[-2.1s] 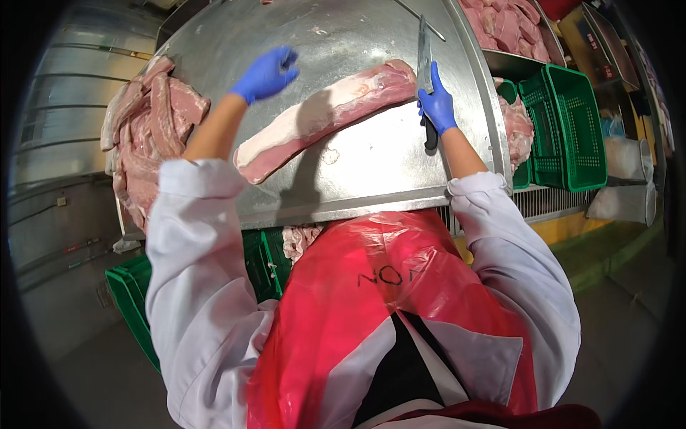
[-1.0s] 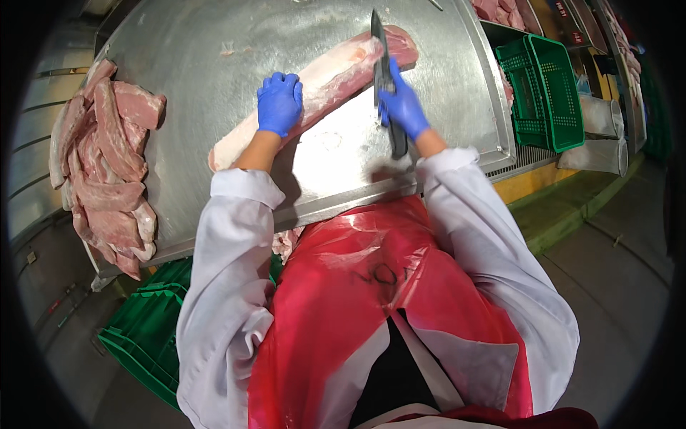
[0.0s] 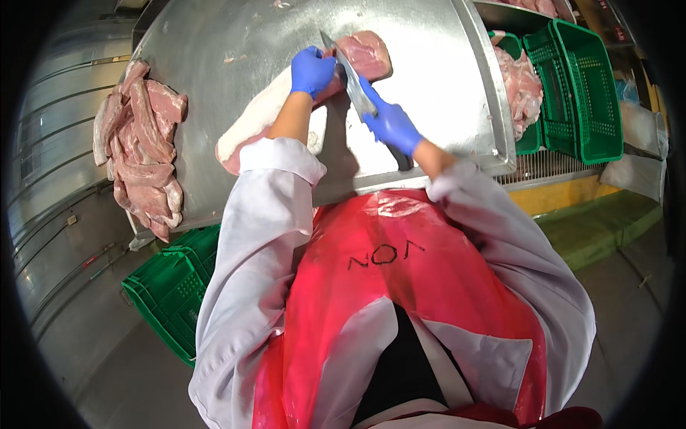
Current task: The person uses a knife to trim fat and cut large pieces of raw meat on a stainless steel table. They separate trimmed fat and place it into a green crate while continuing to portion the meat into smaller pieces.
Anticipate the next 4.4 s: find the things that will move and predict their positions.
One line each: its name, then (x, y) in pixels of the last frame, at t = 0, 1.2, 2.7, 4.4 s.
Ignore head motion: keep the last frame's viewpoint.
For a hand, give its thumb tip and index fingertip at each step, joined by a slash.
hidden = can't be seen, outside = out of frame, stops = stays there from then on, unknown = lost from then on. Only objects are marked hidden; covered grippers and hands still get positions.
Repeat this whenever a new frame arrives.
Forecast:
large black-handled knife: (359, 97) (316, 80) (284, 121) (244, 171)
long raw pork loin: (295, 94) (297, 77) (289, 91) (286, 88)
wide strip of pork fat: (327, 56) (284, 59) (240, 111) hidden
left hand: (329, 59)/(320, 65) (282, 29)/(282, 36) (171, 53)/(176, 44) unknown
right hand: (365, 110)/(360, 75) (318, 88)/(309, 57) (287, 126)/(275, 97) (248, 168)/(232, 147)

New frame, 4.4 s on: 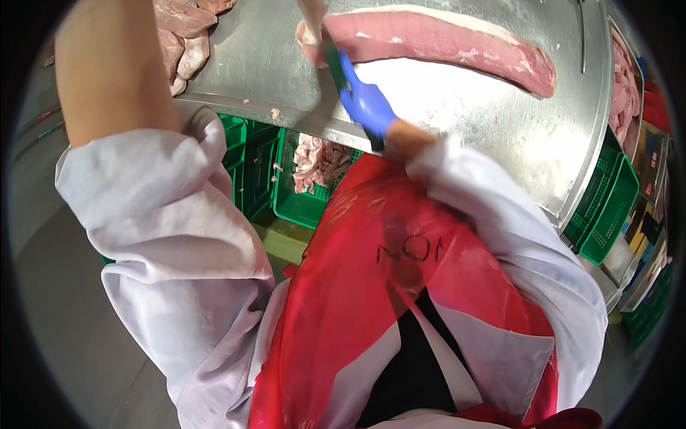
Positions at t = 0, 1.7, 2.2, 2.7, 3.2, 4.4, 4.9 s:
large black-handled knife: (341, 75) (540, 184) (531, 138) (549, 148) (561, 178) (514, 131) (529, 195)
wide strip of pork fat: hidden (479, 119) (473, 121) (441, 88) (500, 38) (448, 93) hidden
right hand: (348, 76)/(347, 39) (539, 211)/(545, 191) (536, 164)/(541, 142) (550, 174)/(557, 155) (563, 209)/(558, 189) (522, 163)/(525, 139) (530, 210)/(532, 192)

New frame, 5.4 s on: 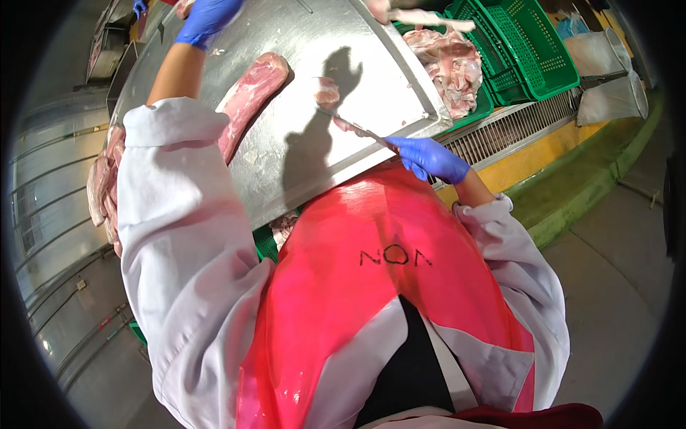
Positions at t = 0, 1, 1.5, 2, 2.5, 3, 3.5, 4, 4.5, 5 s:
large black-handled knife: (375, 137) (511, 65) (456, 75) (264, 65) (277, 83) (276, 118) (275, 84) (279, 134) (254, 124) (265, 156)
long raw pork loin: (240, 107) (240, 107) (240, 107) (240, 107) (240, 130) (250, 137) (272, 150) (264, 155) (259, 153) (250, 153)
small chunk of meat trimming: (327, 92) (425, 85) hidden hidden hidden hidden hidden hidden hidden hidden
small pink meat scrap: (345, 124) (318, 120) (314, 120) (248, 265) hidden hidden hidden hidden hidden hidden
thin strip of fat trimming: hidden hidden hidden hidden hidden hidden hidden hidden (247, 118) (236, 140)
left hand: outside (440, 93)/(425, 71) (310, 128)/(312, 127) (241, 263)/(238, 266) (213, 170)/(199, 165) (231, 161)/(222, 155) (260, 110)/(255, 118) (250, 119)/(252, 127) (244, 114)/(243, 120) (230, 113)/(230, 119)
right hand: (401, 152)/(387, 146) (526, 89)/(504, 94) (476, 102)/(457, 108) (270, 73)/(263, 54) (280, 94)/(276, 73) (284, 125)/(278, 97) (285, 90)/(272, 67) (282, 135)/(268, 113) (267, 132)/(255, 110) (269, 158)/(256, 135)

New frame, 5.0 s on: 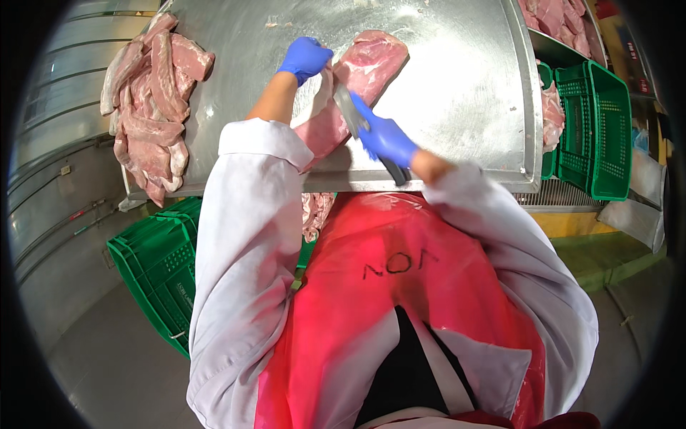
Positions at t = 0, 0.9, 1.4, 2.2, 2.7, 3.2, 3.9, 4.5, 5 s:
large black-handled knife: (356, 120) (314, 130) (284, 150) (395, 38) (407, 45) (378, 38) (374, 98) (316, 114) (340, 42)
long raw pork loin: (338, 107) (312, 122) (312, 122) (312, 122) (359, 97) (349, 100) (331, 107) (325, 112) (325, 112)
thin strip of fat trimming: (325, 84) (281, 87) (182, 172) (257, 211) hidden hidden hidden hidden hidden
thin strip of meat trimming: hidden hidden hidden hidden hidden hidden (348, 47) (209, 141) hidden
left hand: (333, 52)/(329, 58) (273, 37)/(270, 48) (116, 127)/(125, 120) (209, 212)/(204, 207) (378, 51)/(370, 51) (365, 51)/(354, 56) (346, 43)/(342, 46) (179, 154)/(180, 147) (281, 183)/(260, 164)
right hand: (362, 126)/(355, 92) (320, 145)/(316, 112) (291, 166)/(284, 134) (397, 51)/(401, 19) (406, 63)/(418, 32) (386, 53)/(388, 23) (377, 105)/(371, 70) (326, 124)/(315, 94) (353, 47)/(329, 23)

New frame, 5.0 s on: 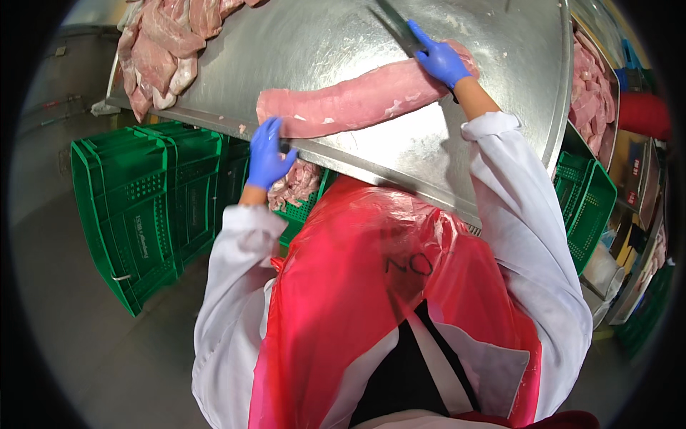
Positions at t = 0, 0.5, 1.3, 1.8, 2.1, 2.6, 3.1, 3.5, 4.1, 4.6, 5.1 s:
large black-handled knife: (413, 43) (485, 48) (334, 91) (297, 90) (335, 45) (342, 98) (449, 115) (460, 86) (419, 86) (419, 152) (504, 193)
long raw pork loin: (370, 99) (387, 87) (387, 79) (387, 79) (373, 76) (392, 78) (392, 78) (406, 87) (401, 91) (460, 101) (460, 101)
half portion of pork loin: hidden hidden hidden hidden hidden hidden hidden hidden hidden (334, 64) (553, 37)
left hand: (290, 148)/(278, 120) (291, 106)/(270, 91) (282, 101)/(280, 103) (258, 121)/(256, 120) (311, 89)/(307, 96) (315, 94)/(312, 98) (257, 152)/(248, 149) (355, 89)/(358, 56) (373, 100)/(370, 83) (348, 64)/(336, 52) (523, 10)/(520, 8)
right hand: (421, 53)/(414, 22) (483, 68)/(493, 41) (365, 105)/(339, 79) (308, 96)/(294, 69) (340, 63)/(333, 30) (372, 105)/(337, 90) (456, 136)/(452, 114) (453, 100)/(461, 97) (423, 112)/(428, 106) (424, 180)/(432, 173) (496, 215)/(500, 213)

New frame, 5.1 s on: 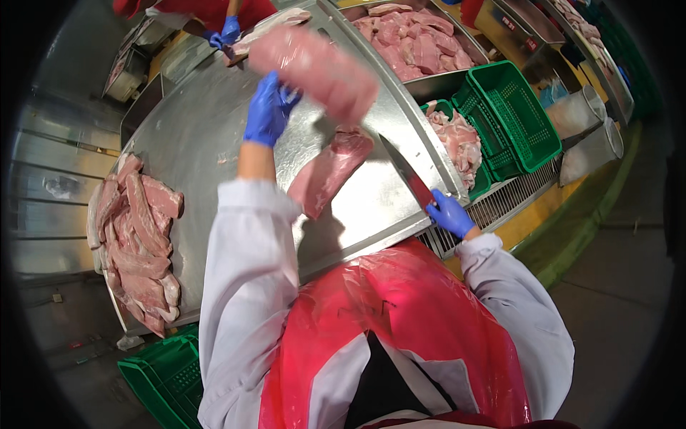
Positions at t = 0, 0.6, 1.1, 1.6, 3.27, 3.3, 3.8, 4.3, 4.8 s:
large black-handled knife: (418, 188) (464, 192) (455, 178) (384, 159) (379, 175) (375, 172) (244, 141) (250, 135) (293, 167)
long raw pork loin: (329, 172) (345, 175) hidden hidden hidden hidden hidden hidden hidden
long raw pork loin: (143, 214) (143, 214) (143, 214) (143, 214) (264, 240) (265, 234) (294, 206) (288, 205) (288, 205)
left hand: (279, 88)/(285, 82) (344, 163)/(344, 158) (343, 109)/(332, 106) (186, 229)/(177, 237) (245, 217)/(215, 224) (248, 212)/(219, 218) (287, 202)/(262, 202) (282, 222)/(269, 217) (274, 221)/(266, 220)
right hand: (428, 207)/(432, 201) (467, 213)/(467, 207) (457, 195)/(457, 185) (397, 180)/(397, 174) (392, 199)/(395, 195) (387, 195)/(389, 191) (260, 144)/(239, 131) (261, 136)/(244, 127) (294, 168)/(277, 154)

